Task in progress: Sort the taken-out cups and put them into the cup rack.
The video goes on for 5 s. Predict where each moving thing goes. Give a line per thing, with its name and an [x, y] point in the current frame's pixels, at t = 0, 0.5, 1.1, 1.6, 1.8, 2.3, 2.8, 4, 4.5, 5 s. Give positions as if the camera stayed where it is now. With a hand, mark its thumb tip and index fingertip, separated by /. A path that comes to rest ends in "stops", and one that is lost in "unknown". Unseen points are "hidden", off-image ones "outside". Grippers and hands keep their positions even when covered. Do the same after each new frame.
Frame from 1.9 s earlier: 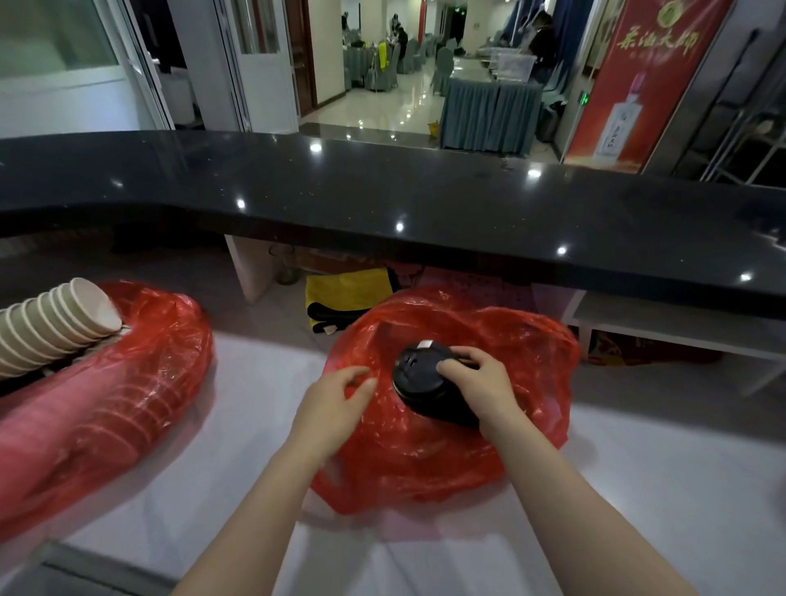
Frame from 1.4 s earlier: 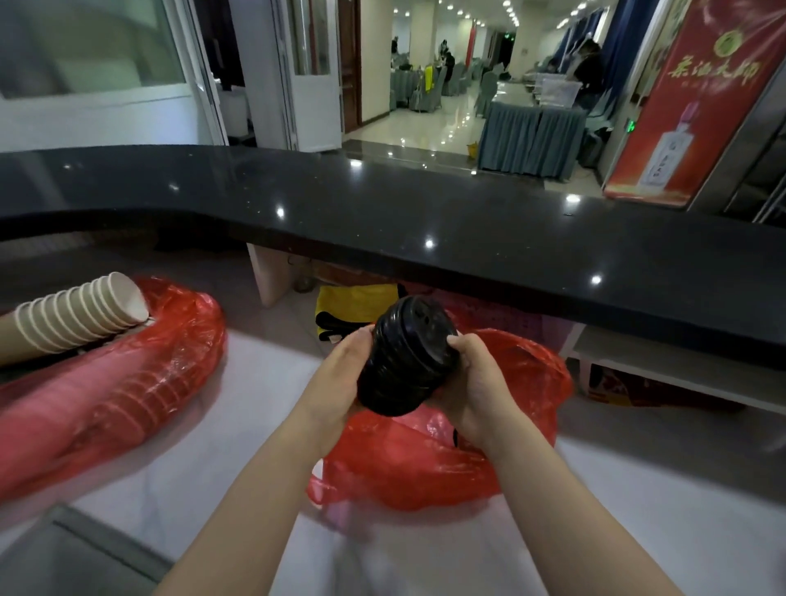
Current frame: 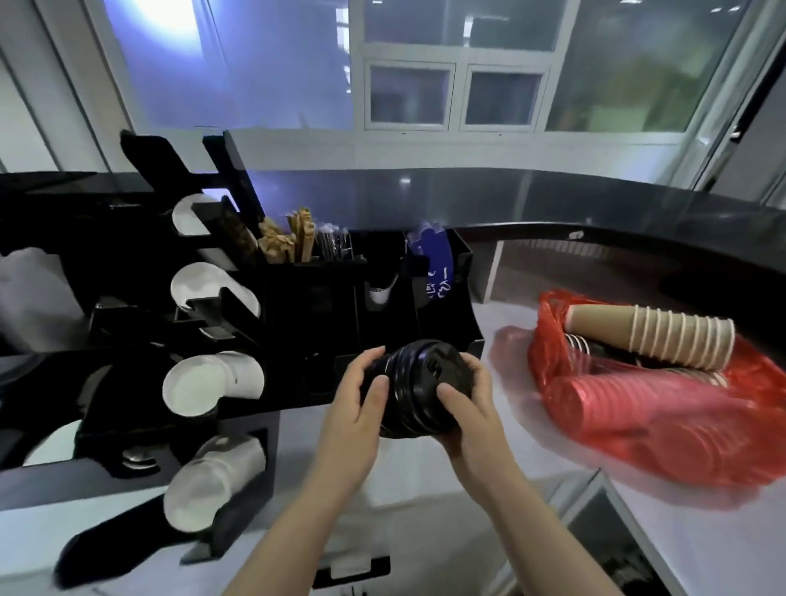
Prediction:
stack of black cup lids: [415, 388] [468, 299] [463, 300] [458, 309] [453, 321] [446, 322] stops
stack of smooth tan paper cups: [651, 333] [651, 333] [651, 333] [651, 333] [651, 333] [651, 333] [651, 333] [640, 339] [641, 287] [571, 284]
left hand: [386, 371]/[390, 348] [436, 298]/[441, 277] [425, 304]/[428, 291] [420, 324]/[420, 307] [418, 333]/[421, 318] [426, 323]/[422, 302] [431, 308]/[436, 283] [589, 337]/[586, 302] [604, 282]/[592, 271] [610, 272]/[578, 283]
right hand: [429, 389]/[442, 360] [474, 299]/[480, 276] [474, 297]/[478, 269] [466, 307]/[461, 290] [458, 320]/[470, 298] [434, 334]/[430, 301] [470, 316]/[468, 295] [682, 352]/[697, 345] [716, 306]/[717, 296] [645, 300]/[641, 287]

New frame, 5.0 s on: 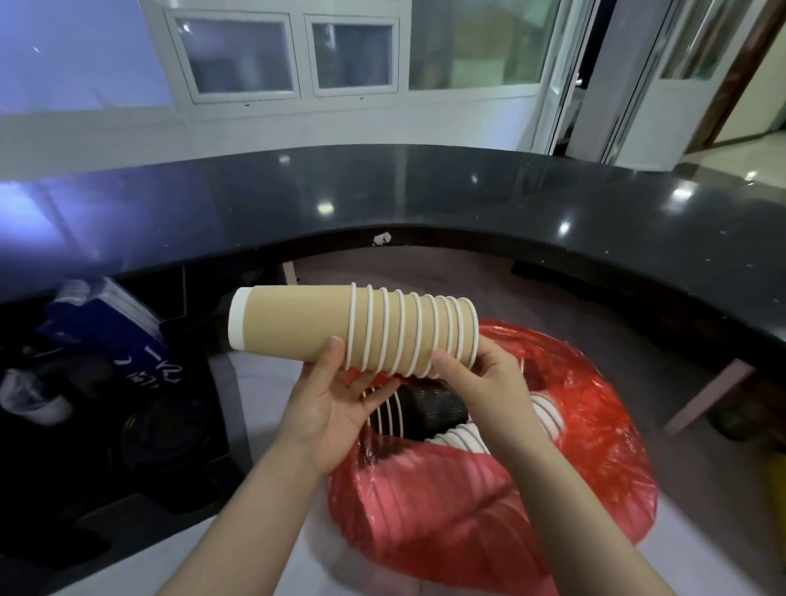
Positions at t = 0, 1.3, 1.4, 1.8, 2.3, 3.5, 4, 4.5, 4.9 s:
stack of smooth tan paper cups: [354, 328] [309, 342] [308, 340] [296, 328] [266, 356] hidden hidden hidden hidden
stack of smooth tan paper cups: hidden [447, 357] [452, 358] [475, 375] [489, 430] hidden hidden hidden hidden
left hand: [353, 340]/[363, 326] [302, 355]/[306, 337] [301, 354]/[304, 334] [292, 345]/[291, 317] [259, 366]/[273, 335] unknown
right hand: [431, 355]/[426, 334] [459, 383]/[462, 330] [460, 387]/[462, 326] [459, 382]/[450, 323] [483, 424]/[482, 387] unknown

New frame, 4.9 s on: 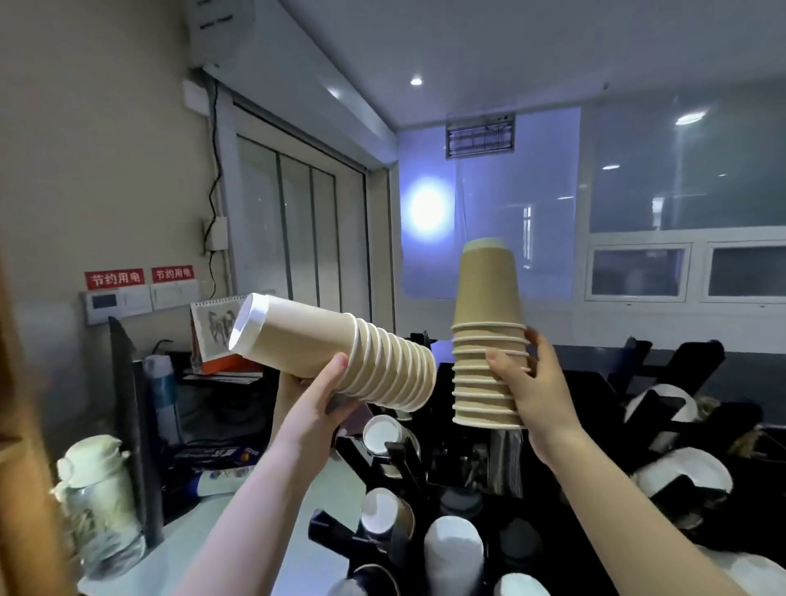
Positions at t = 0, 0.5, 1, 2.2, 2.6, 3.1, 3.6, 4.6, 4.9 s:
stack of smooth tan paper cups: [334, 351] [356, 319] [378, 324] [355, 339] stops
stack of smooth tan paper cups: [490, 335] [465, 304] [462, 302] [399, 312] [370, 360] [360, 366] [344, 293] [366, 373] [365, 387]
left hand: [346, 362]/[341, 337] [376, 340]/[353, 317] [395, 352]/[376, 309] [371, 375]/[370, 349] [351, 396]/[359, 364] [347, 410]/[346, 362] [331, 342]/[318, 299] [356, 421]/[359, 379] [362, 425]/[363, 388]
right hand: [486, 352]/[511, 326] [457, 321]/[487, 293] [458, 319]/[488, 293] [390, 351]/[420, 310] [345, 403]/[395, 352] [339, 411]/[381, 360] [324, 344]/[371, 291] [341, 419]/[382, 366] [350, 427]/[379, 378]

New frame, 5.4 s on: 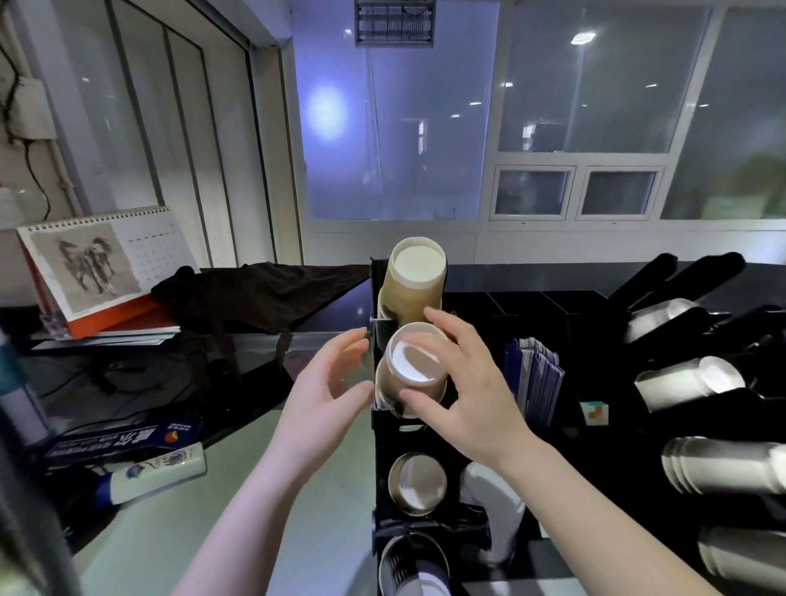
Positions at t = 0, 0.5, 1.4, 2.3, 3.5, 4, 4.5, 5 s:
left hand: [369, 390]/[373, 330] [369, 428]/[391, 387] outside outside outside outside outside outside
right hand: [404, 392]/[405, 328] [451, 424]/[457, 365] outside outside outside outside outside outside

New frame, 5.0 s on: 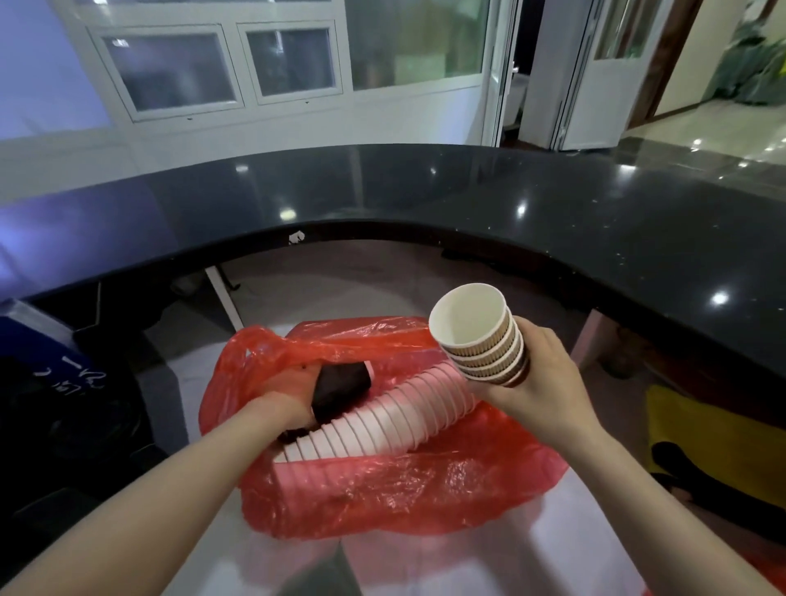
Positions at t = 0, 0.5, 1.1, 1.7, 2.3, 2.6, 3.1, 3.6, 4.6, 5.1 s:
stack of ribbed brown paper cups: [481, 337] [444, 322] [197, 331] hidden hidden hidden hidden hidden hidden hidden
stack of black paper cups: [332, 391] [372, 398] outside hidden hidden hidden hidden hidden hidden hidden
left hand: [315, 419]/[319, 363] [360, 447]/[363, 354] outside unknown
right hand: [470, 383]/[490, 319] [424, 361]/[451, 298] [126, 352]/[168, 321] unknown

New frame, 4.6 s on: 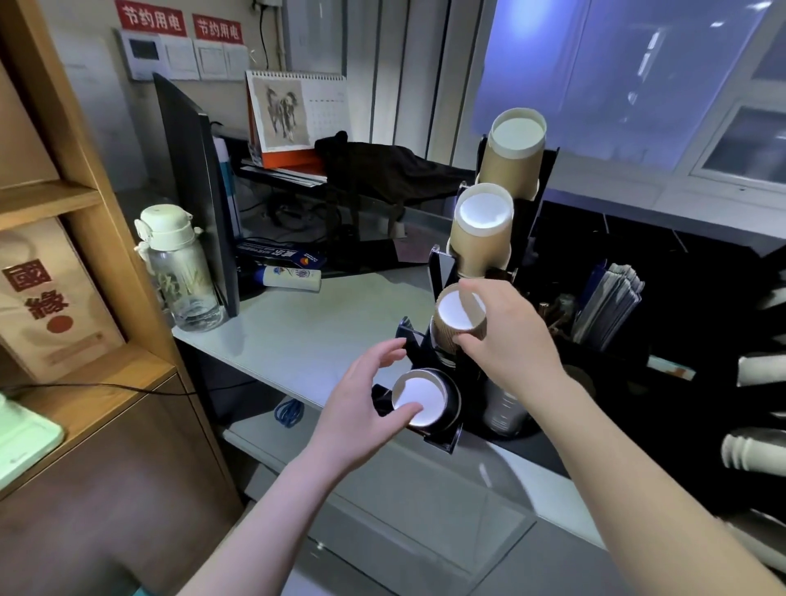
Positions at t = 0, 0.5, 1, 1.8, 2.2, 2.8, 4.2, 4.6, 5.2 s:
left hand: [418, 406]/[408, 341] [395, 384]/[407, 350] [671, 505]/[711, 464] unknown
right hand: [461, 333]/[456, 285] [480, 368]/[479, 329] [784, 588]/[780, 541] unknown

